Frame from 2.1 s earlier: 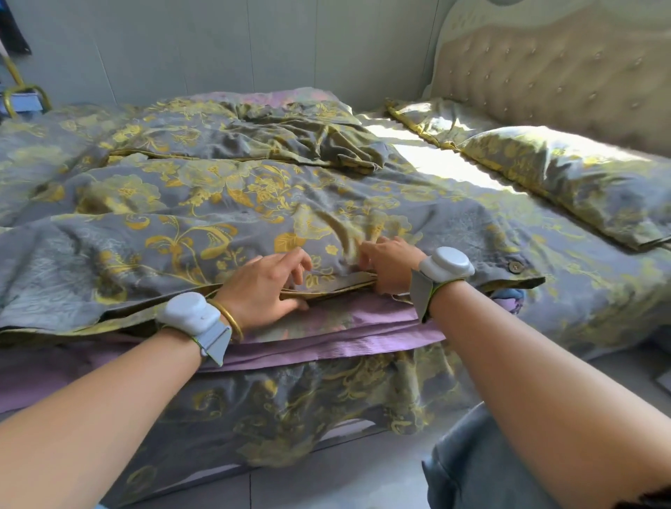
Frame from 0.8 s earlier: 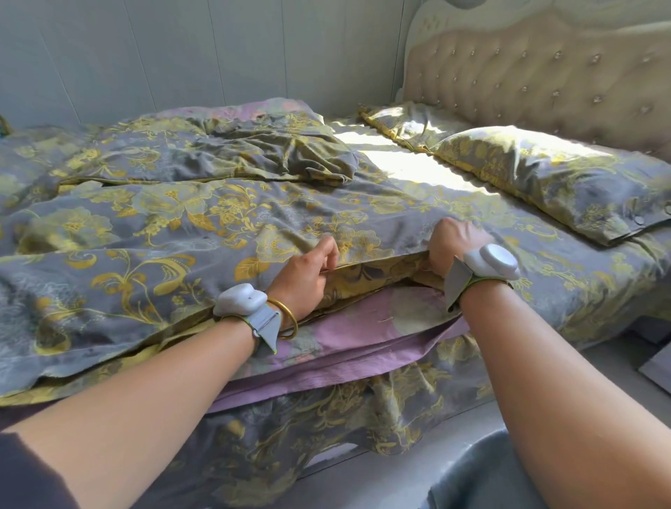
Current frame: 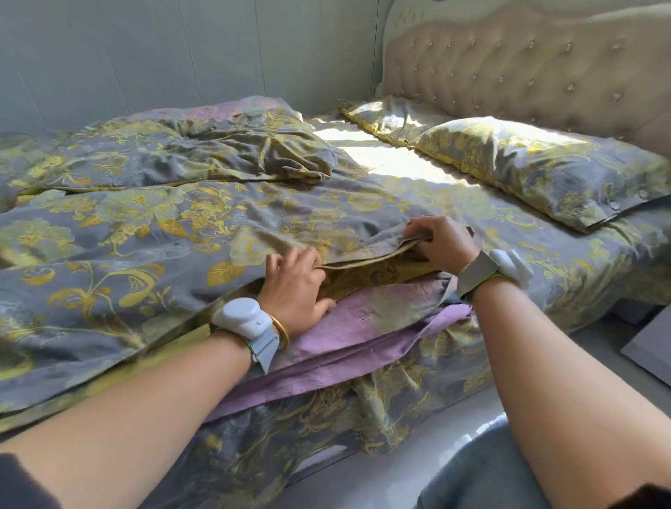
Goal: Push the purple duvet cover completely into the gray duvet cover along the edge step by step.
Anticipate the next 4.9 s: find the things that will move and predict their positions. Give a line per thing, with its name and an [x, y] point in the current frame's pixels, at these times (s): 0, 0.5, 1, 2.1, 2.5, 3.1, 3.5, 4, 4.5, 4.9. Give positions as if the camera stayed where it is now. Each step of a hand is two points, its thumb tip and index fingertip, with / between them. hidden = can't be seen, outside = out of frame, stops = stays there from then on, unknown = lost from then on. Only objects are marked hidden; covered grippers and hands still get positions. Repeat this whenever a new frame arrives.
gray and yellow floral duvet cover: [210, 218] [209, 220] [203, 217] [228, 213] [222, 215] [229, 212] [233, 214] [235, 217] [249, 214] [247, 211]
purple duvet cover: [299, 359] [299, 359] [299, 359] [299, 359] [299, 359] [299, 359] [299, 359] [299, 359] [299, 359] [351, 349]
left hand: [337, 299]/[320, 280] [290, 235]/[314, 228] [300, 237]/[306, 221] [323, 255]/[321, 260] [353, 257]/[355, 241] [369, 266]/[406, 262] [382, 297]/[406, 275] [381, 290]/[415, 267] [429, 252]/[428, 253] [404, 241]/[403, 238]
right hand: [425, 243]/[406, 235] [420, 206]/[412, 196] [425, 208]/[427, 194] [426, 220]/[419, 230] [427, 243]/[422, 251] [421, 242]/[426, 238] [453, 245]/[459, 262] [475, 240]/[456, 238] [475, 247]/[471, 248] [472, 269]/[467, 269]

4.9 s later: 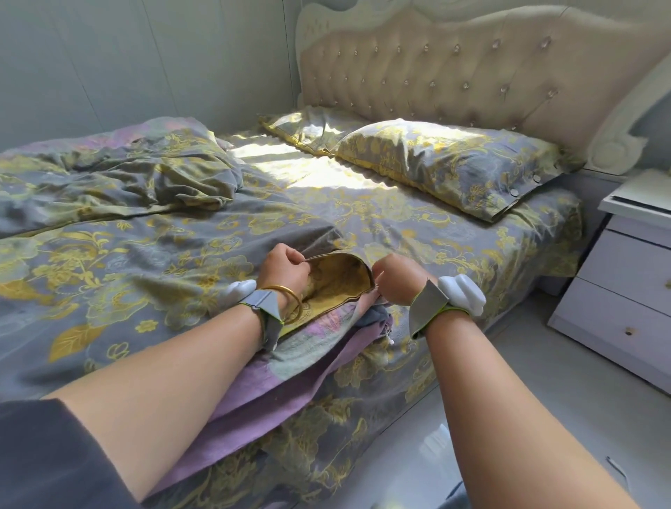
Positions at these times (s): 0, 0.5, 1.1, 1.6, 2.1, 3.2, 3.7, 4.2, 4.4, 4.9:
gray and yellow floral duvet cover: [92, 262] [85, 266] [88, 265] [78, 267] [78, 269] [79, 273] [69, 277] stops
purple duvet cover: [262, 397] [250, 398] [258, 403] [247, 406] [257, 405] [264, 403] [269, 400] [245, 409] [230, 421] [246, 417]
left hand: [306, 263]/[304, 260] [294, 270]/[328, 271] [339, 253]/[344, 249] [326, 240]/[330, 242] [364, 279]/[358, 267] [354, 253]/[349, 259] [337, 241]/[335, 247] [328, 282]/[330, 284] [294, 335]/[295, 329] [277, 345]/[274, 346]
right hand: [380, 282]/[377, 282] [385, 281]/[380, 280] [380, 268]/[374, 266] [353, 260]/[363, 266] [391, 239]/[382, 232] [380, 236]/[374, 248] [372, 233]/[354, 253] [321, 349]/[306, 346] [314, 386]/[296, 374] [291, 359]/[286, 382]

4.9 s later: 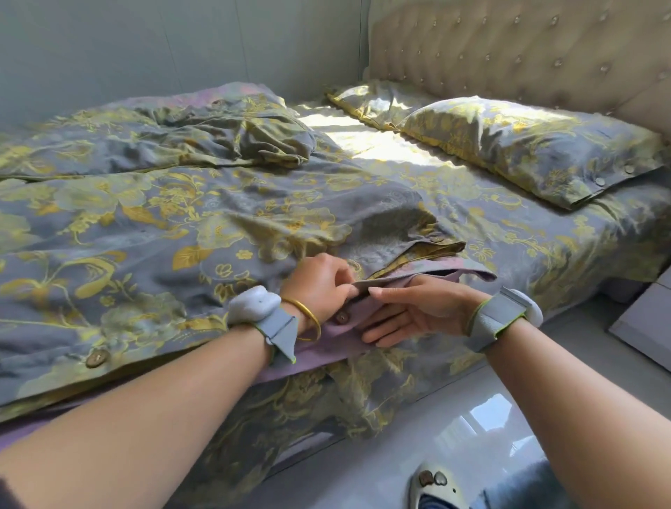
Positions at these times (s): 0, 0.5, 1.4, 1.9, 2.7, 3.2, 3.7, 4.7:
purple duvet cover: [320, 344] [302, 337] [286, 340] [288, 341] [297, 343] [296, 344] [294, 338] [312, 346]
left hand: [356, 286]/[353, 286] [349, 256]/[345, 257] [329, 259]/[327, 267] [336, 257]/[332, 266] [332, 268]/[331, 270] [341, 277]/[332, 275] [328, 278]/[329, 277] [338, 293]/[351, 291]
right hand: [369, 298]/[360, 320] [370, 300]/[352, 316] [335, 287]/[329, 289] [337, 284]/[334, 286] [334, 269]/[341, 290] [339, 278]/[336, 284] [335, 285]/[333, 282] [419, 250]/[394, 271]

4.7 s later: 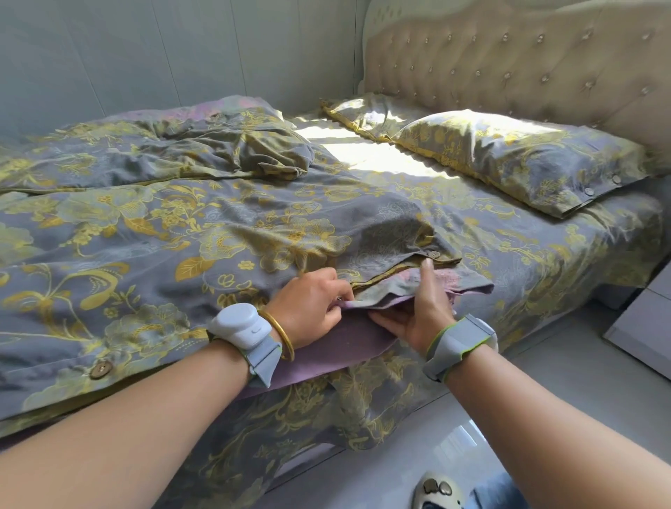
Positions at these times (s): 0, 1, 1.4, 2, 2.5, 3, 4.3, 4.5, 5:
gray and yellow floral duvet cover: [187, 214] [187, 214] [187, 214] [187, 214] [187, 214] [172, 221] [125, 235] stops
purple duvet cover: [315, 355] [329, 333] [324, 335] [305, 346] [244, 372] [224, 373] [189, 370] stops
left hand: [340, 302]/[353, 299] [312, 301]/[319, 309] [297, 312]/[308, 323] [275, 307]/[281, 315] [210, 349]/[208, 349] [199, 354]/[196, 354] [157, 357]/[164, 355] [155, 352]/[152, 356] [155, 348]/[156, 349]
right hand: [418, 260]/[393, 280] [342, 281]/[347, 310] [313, 255]/[319, 274] [296, 311]/[285, 307] [267, 337]/[259, 338] [207, 337]/[182, 313] [163, 323]/[156, 327] [160, 322]/[160, 327] [147, 344]/[146, 332]

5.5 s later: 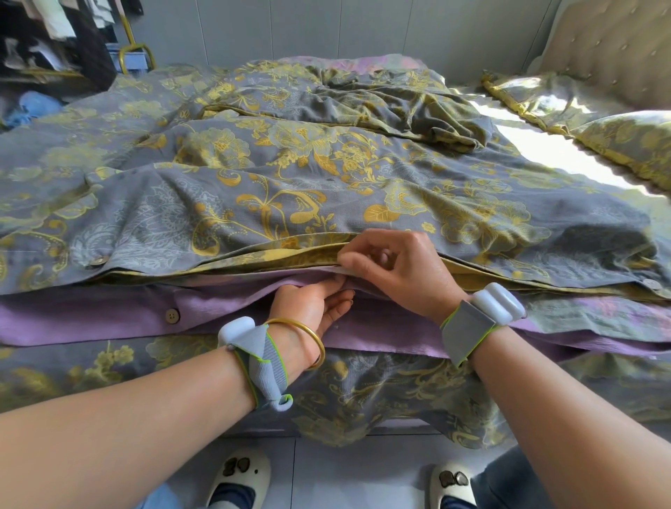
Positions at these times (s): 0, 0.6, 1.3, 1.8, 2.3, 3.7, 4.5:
purple duvet cover: [367, 313] [365, 314] [363, 317] [365, 316] [364, 319] [334, 317] [271, 324]
left hand: [343, 278]/[343, 276] [337, 287]/[339, 283] [332, 274]/[333, 276] [330, 281]/[331, 282] [335, 281]/[331, 287] [277, 265]/[288, 268] [216, 299]/[209, 289]
right hand: [342, 255]/[344, 257] [344, 274]/[348, 272] [350, 279]/[352, 276] [344, 276]/[346, 276] [345, 271]/[344, 276] [293, 279]/[281, 266] [217, 283]/[203, 286]

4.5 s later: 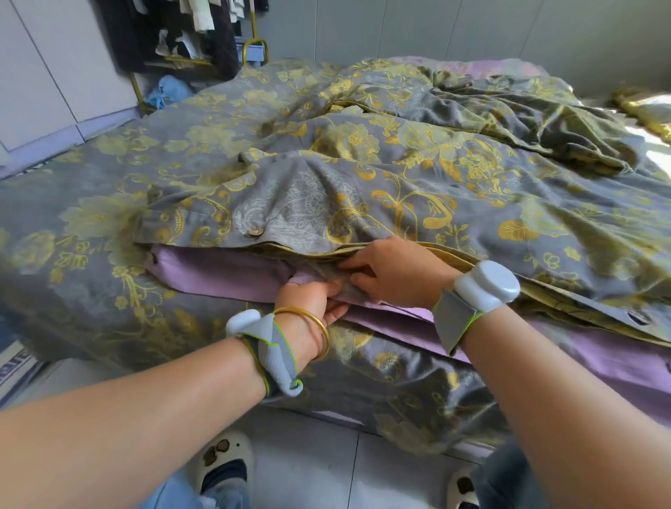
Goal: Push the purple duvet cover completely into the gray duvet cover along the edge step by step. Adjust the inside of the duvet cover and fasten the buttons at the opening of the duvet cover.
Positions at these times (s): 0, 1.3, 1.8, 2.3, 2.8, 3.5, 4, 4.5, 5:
gray and yellow floral duvet cover: [482, 173] [482, 173] [482, 173] [472, 163] [466, 160] stops
purple duvet cover: [393, 320] [359, 300] [343, 294] [351, 285] [359, 283] [363, 278] [366, 282] stops
left hand: [342, 284]/[339, 274] [294, 255]/[295, 256] [289, 257]/[279, 251] [294, 258]/[280, 249] [304, 249]/[295, 245] [302, 236]/[299, 232] [302, 224]/[295, 223] [300, 227]/[302, 221] [299, 235]/[298, 229]
right hand: [353, 271]/[335, 270] [321, 243]/[322, 253] [289, 242]/[286, 225] [289, 201]/[290, 203] [298, 230]/[300, 220] [298, 204]/[302, 208] [290, 209]/[302, 213] [305, 213]/[306, 214] [309, 223]/[305, 226]

